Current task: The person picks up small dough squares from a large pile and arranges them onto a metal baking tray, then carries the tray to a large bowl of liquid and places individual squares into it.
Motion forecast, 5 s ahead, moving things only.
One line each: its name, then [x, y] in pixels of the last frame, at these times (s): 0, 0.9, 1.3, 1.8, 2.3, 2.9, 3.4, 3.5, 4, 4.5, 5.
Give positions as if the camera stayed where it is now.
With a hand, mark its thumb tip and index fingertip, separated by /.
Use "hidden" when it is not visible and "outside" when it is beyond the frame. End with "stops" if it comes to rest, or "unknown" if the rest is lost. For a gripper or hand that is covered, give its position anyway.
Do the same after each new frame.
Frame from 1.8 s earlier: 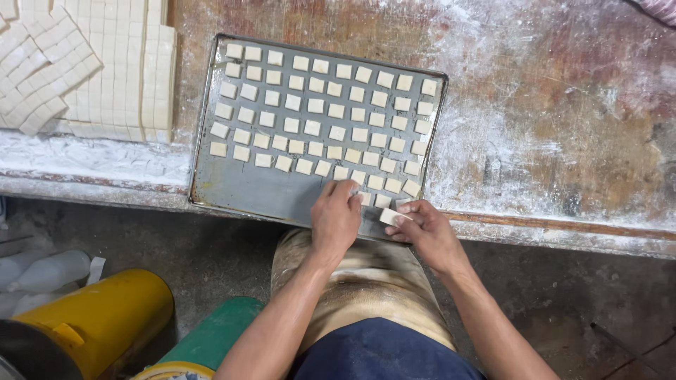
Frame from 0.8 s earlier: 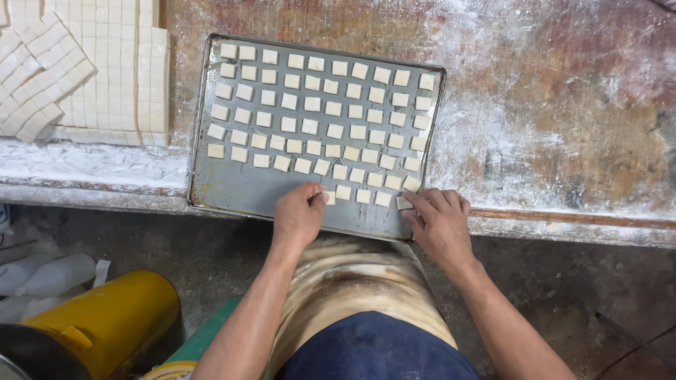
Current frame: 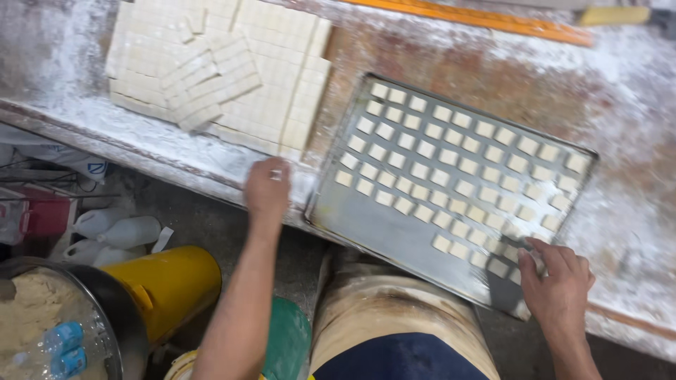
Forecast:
short strip of dough squares: [199, 118] [188, 112] [275, 167] [401, 249] [417, 238] [392, 215] hidden hidden hidden hidden [401, 223]
handful of dough squares: hidden hidden hidden hidden hidden hidden hidden [180, 88] [178, 88] [157, 82] [366, 242]
left hand: [284, 176]/[287, 169] [179, 117]/[167, 109] [275, 172]/[274, 161] [359, 230]/[361, 219] [413, 239]/[414, 226] [380, 218]/[380, 209] [178, 110]/[162, 108] [183, 93]/[156, 87] [189, 94]/[187, 86] [174, 91]/[160, 79] [335, 229]/[341, 222]
right hand: [521, 259]/[526, 247] [212, 122]/[209, 116] [282, 168]/[284, 162] [405, 257]/[404, 251] [424, 256]/[420, 243] [401, 232]/[405, 220] [266, 165]/[265, 153] [233, 145]/[231, 133] [203, 118]/[196, 102] [206, 123]/[203, 100] [361, 245]/[360, 241]

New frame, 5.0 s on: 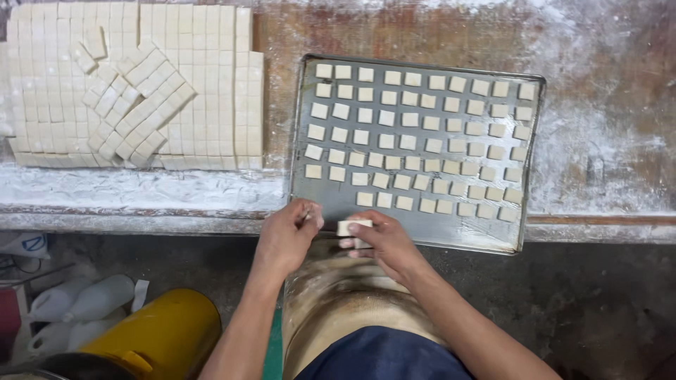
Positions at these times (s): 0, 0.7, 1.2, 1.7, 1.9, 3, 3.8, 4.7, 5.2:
handful of dough squares: [354, 228] [370, 226] [356, 218] [339, 223] [332, 213] hidden [303, 214] stops
pair of dough squares: hidden hidden hidden hidden hidden [117, 144] [171, 187] [337, 212] hidden
left hand: [319, 226]/[322, 216] [343, 205]/[343, 192] [327, 193]/[324, 184] [303, 193]/[301, 184] [315, 212]/[311, 206] [127, 154]/[102, 140] [164, 199]/[177, 185] [328, 225]/[323, 211] [138, 175]/[127, 173]
right hand: [349, 233]/[347, 229] [370, 228]/[366, 227] [357, 220]/[347, 213] [346, 228]/[340, 212] [341, 225]/[338, 207] [172, 182]/[161, 168] [174, 190]/[182, 165] [353, 226]/[354, 212] [283, 214]/[279, 202]

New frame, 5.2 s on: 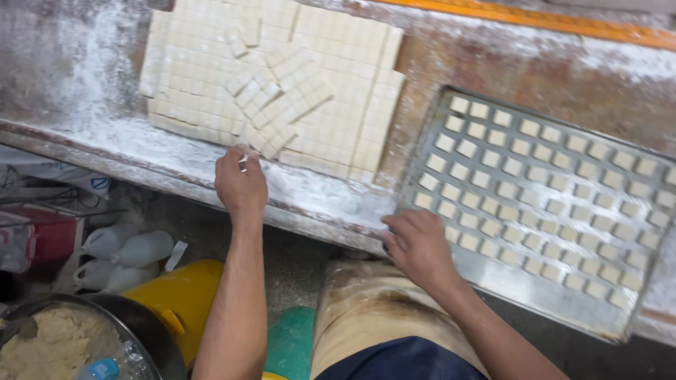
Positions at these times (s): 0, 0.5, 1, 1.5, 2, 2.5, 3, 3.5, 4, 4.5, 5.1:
pair of dough squares: hidden [267, 152] [249, 162] [417, 243] [478, 270] hidden hidden hidden hidden hidden hidden
pair of dough squares: hidden hidden hidden hidden hidden hidden [291, 125] [301, 143] [489, 268] [514, 285] hidden
left hand: [255, 165]/[245, 160] [281, 164]/[259, 151] [259, 165]/[254, 164] [418, 255]/[414, 245] [471, 273]/[469, 264] [281, 167]/[276, 162] [303, 140]/[280, 129] [292, 145]/[299, 141] [485, 272]/[487, 258] [505, 293]/[507, 284] [270, 167]/[266, 164]
right hand: [385, 239]/[383, 226] [287, 159]/[283, 155] [299, 169]/[290, 162] [490, 269]/[488, 260] [487, 286]/[491, 273] [420, 236]/[420, 227] [308, 134]/[306, 129] [318, 155]/[315, 137] [505, 283]/[500, 276] [528, 307]/[533, 292] [422, 235]/[420, 225]

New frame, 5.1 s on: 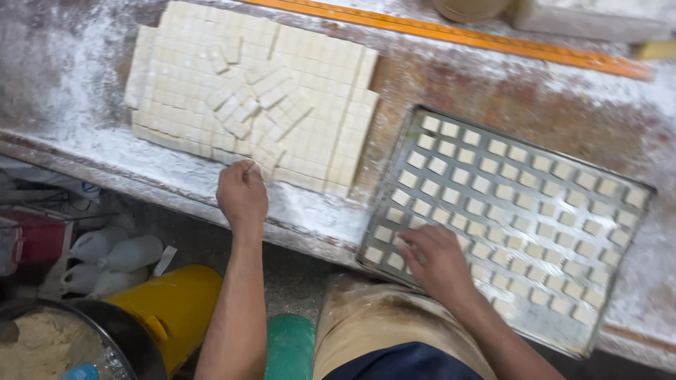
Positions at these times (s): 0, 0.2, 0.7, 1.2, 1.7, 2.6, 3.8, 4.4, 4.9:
handful of dough squares: [235, 112] [235, 112] [235, 112] [240, 112] [246, 106] [432, 224] [552, 345] [552, 342] [574, 357]
left hand: [256, 178]/[252, 175] [260, 161]/[243, 160] [225, 125]/[213, 114] [244, 125]/[231, 120] [242, 111]/[237, 107] [231, 99]/[225, 92] [525, 330]/[535, 326] [551, 346]/[544, 329] [558, 342]/[552, 327]
right hand: [401, 249]/[399, 239] [312, 198]/[313, 189] [251, 151]/[254, 143] [263, 148]/[256, 133] [268, 149]/[257, 135] [436, 228]/[430, 224] [554, 357]/[550, 354] [557, 357]/[551, 350] [578, 372]/[566, 353]

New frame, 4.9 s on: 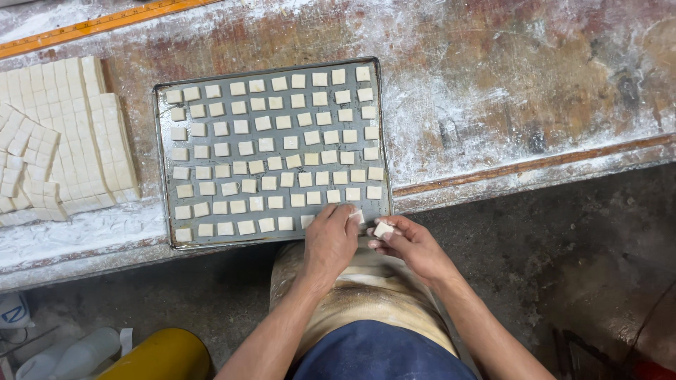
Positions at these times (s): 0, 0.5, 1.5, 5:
handful of dough squares: [382, 229] [378, 215] [379, 214] hidden
left hand: [356, 224]/[353, 215] [367, 222]/[363, 213] [239, 235]/[235, 227] unknown
right hand: [384, 240]/[376, 230] [385, 231]/[383, 218] [408, 191]/[406, 178] unknown

